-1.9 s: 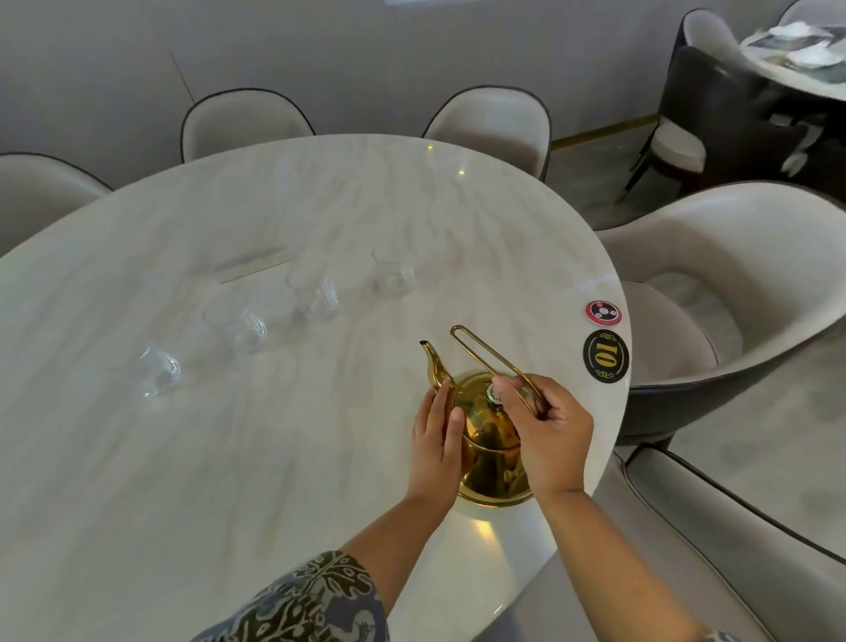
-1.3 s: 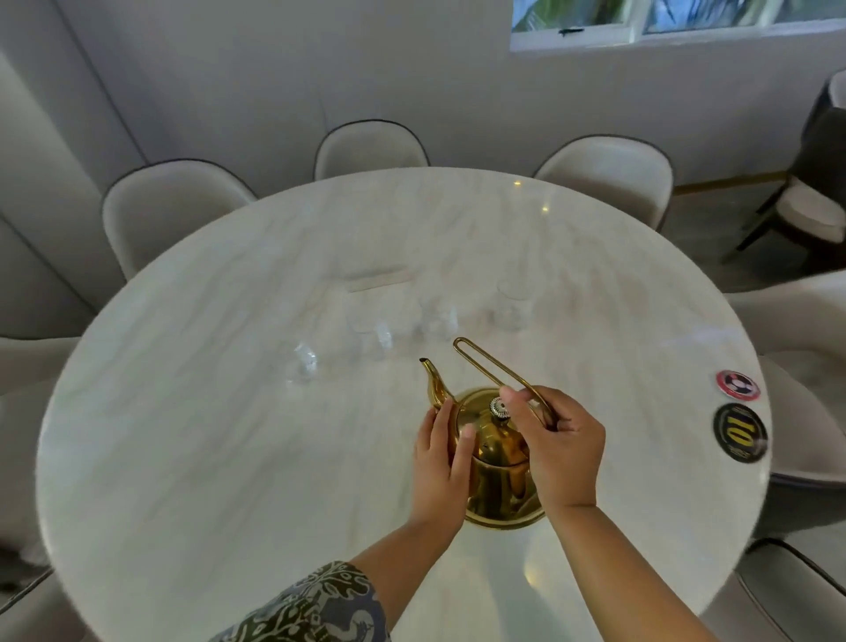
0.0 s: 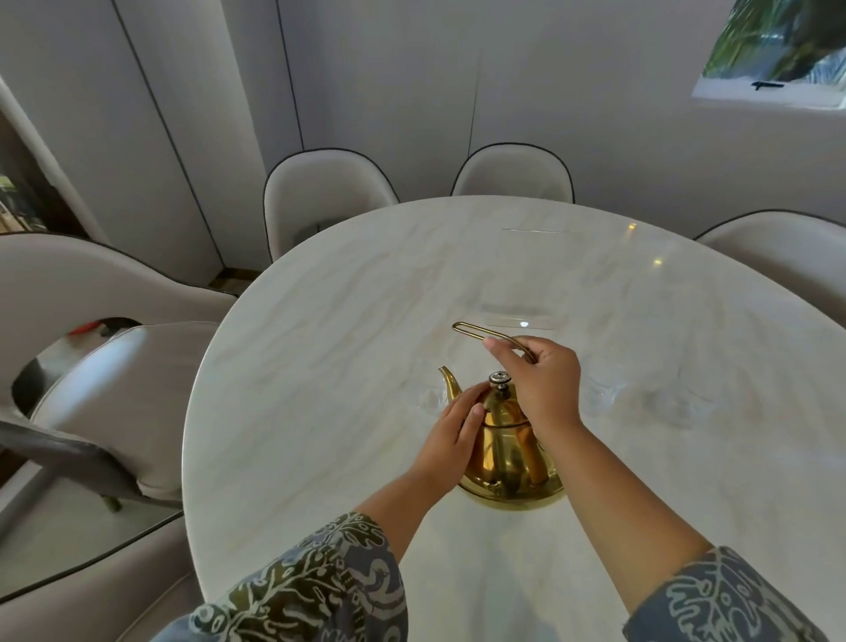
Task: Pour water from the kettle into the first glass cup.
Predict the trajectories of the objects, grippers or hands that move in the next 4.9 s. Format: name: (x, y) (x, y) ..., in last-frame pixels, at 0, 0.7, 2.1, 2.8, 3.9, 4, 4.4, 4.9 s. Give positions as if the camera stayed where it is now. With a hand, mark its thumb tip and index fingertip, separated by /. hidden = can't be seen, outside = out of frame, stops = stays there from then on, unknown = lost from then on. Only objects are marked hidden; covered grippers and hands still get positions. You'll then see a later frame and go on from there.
golden kettle: (509, 445) (511, 428) (515, 415) (517, 412) (519, 409) (518, 413) (515, 438) (557, 457)
left hand: (485, 403)/(493, 382) (483, 387)/(493, 370) (480, 375)/(490, 360) (479, 373)/(491, 357) (482, 371)/(493, 356) (484, 374)/(495, 358) (492, 399)/(498, 379) (539, 420)/(540, 389)
right hand: (490, 333)/(496, 338) (476, 318)/(485, 330) (459, 307)/(478, 324) (454, 307)/(476, 324) (457, 304)/(479, 321) (464, 306)/(486, 326) (499, 335)/(504, 342) (566, 362)/(567, 363)

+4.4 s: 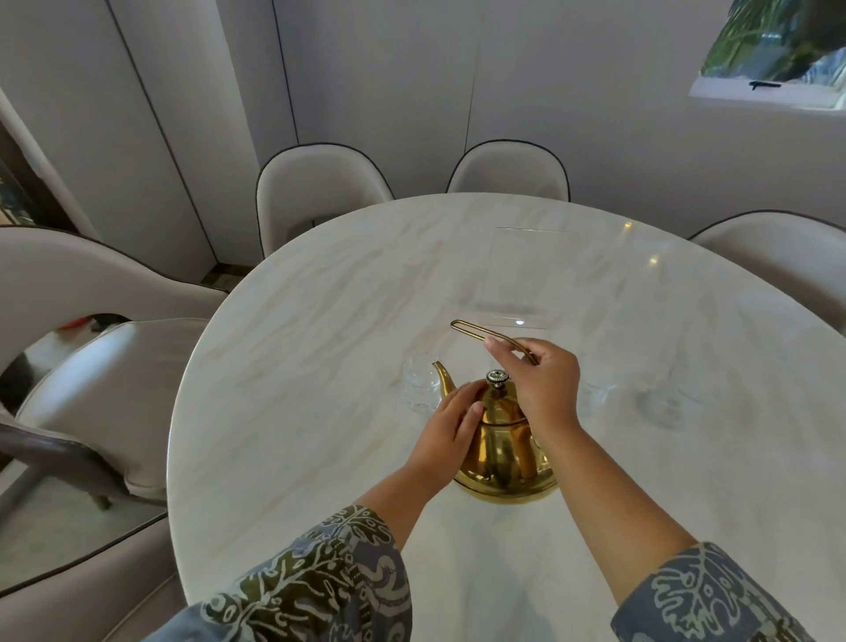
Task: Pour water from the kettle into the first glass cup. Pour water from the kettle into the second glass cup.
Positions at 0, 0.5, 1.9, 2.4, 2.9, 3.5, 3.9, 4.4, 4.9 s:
golden kettle: (504, 441) (546, 461) (604, 429) (613, 421) (618, 418) (620, 415) (621, 415) (622, 413) (616, 417)
left hand: (481, 401)/(488, 380) (528, 423)/(530, 391) (578, 387)/(581, 369) (579, 382)/(582, 365) stops
right hand: (489, 337)/(494, 343) (556, 365)/(557, 366) (568, 315)/(579, 327) (561, 310)/(575, 327) (555, 308)/(572, 321) (551, 307)/(573, 316) (547, 308)/(569, 320) (546, 307)/(566, 319) (555, 309)/(573, 322)

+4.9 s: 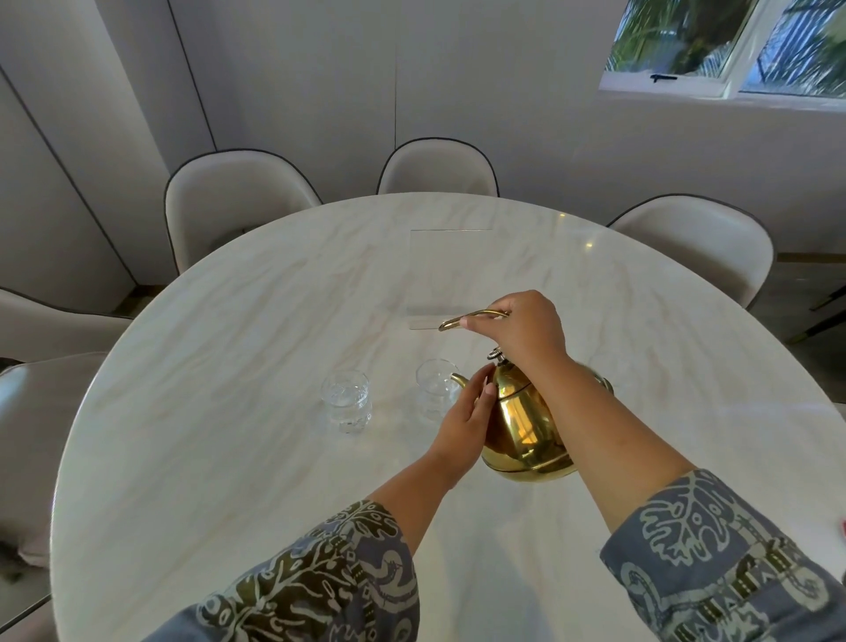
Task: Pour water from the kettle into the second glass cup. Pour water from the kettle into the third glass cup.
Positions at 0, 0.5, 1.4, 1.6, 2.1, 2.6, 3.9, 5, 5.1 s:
golden kettle: (530, 417) (525, 450) (615, 465) (616, 448) (611, 426) (612, 417) (626, 407) (632, 402) (632, 402)
left hand: (491, 381)/(497, 363) (507, 414)/(508, 386) (594, 424)/(594, 394) (594, 409)/(594, 383) (585, 388)/(586, 370) (580, 380)/(581, 364) (581, 372)/(584, 356) (587, 367)/(588, 350) (586, 367)/(587, 350)
right hand: (462, 314)/(483, 325) (512, 347)/(516, 351) (617, 350)/(617, 357) (609, 332)/(610, 341) (578, 313)/(588, 329) (565, 307)/(578, 325) (557, 301)/(577, 310) stops

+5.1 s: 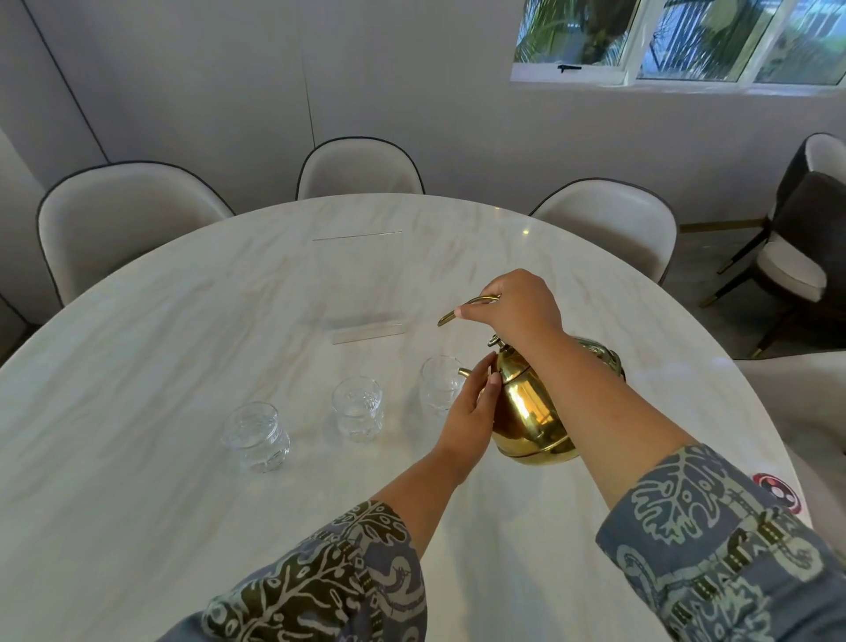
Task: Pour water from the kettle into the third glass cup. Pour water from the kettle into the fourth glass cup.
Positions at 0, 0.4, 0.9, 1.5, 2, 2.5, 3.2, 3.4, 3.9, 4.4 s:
golden kettle: (545, 401) (545, 400) (536, 414) (549, 449) (621, 448) (636, 420) (635, 404) (635, 403) (641, 400) (644, 398)
left hand: (496, 370)/(499, 351) (497, 370)/(499, 351) (504, 382)/(503, 362) (533, 414)/(536, 385) (602, 410)/(600, 382) (611, 384)/(609, 364) (601, 370)/(598, 352) stops
right hand: (456, 303)/(479, 314) (454, 301)/(479, 311) (479, 309)/(493, 317) (544, 344)/(547, 346) (616, 333)/(616, 337) (608, 305)/(617, 314) (576, 302)/(588, 307) (573, 301)/(584, 309) (569, 302)/(583, 310) (566, 303)/(581, 308)

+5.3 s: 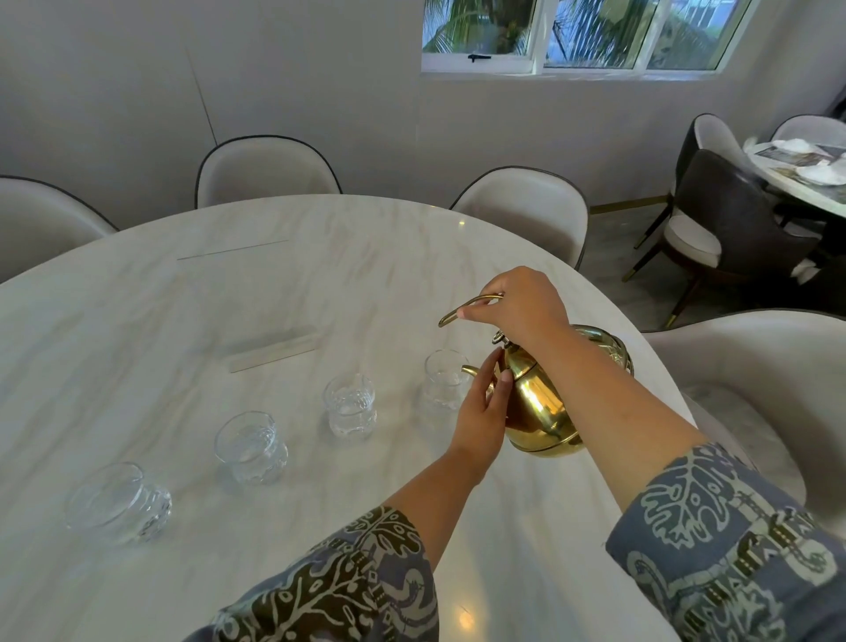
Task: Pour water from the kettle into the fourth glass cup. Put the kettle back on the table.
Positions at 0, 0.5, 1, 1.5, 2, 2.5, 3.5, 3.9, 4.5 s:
golden kettle: (553, 393) (553, 386) (553, 381) (552, 381) (544, 403) (546, 436) outside outside outside
left hand: (509, 367)/(505, 344) (509, 364)/(506, 341) (506, 362)/(503, 337) (505, 362)/(500, 337) (513, 376)/(508, 351) (529, 408)/(520, 372) outside/(565, 577) outside/(592, 634) outside/(592, 641)
right hand: (456, 305)/(478, 310) (451, 304)/(474, 309) (444, 305)/(469, 308) (443, 304)/(468, 307) (476, 303)/(493, 306) (544, 337)/(549, 339) (643, 628)/(637, 613) outside outside

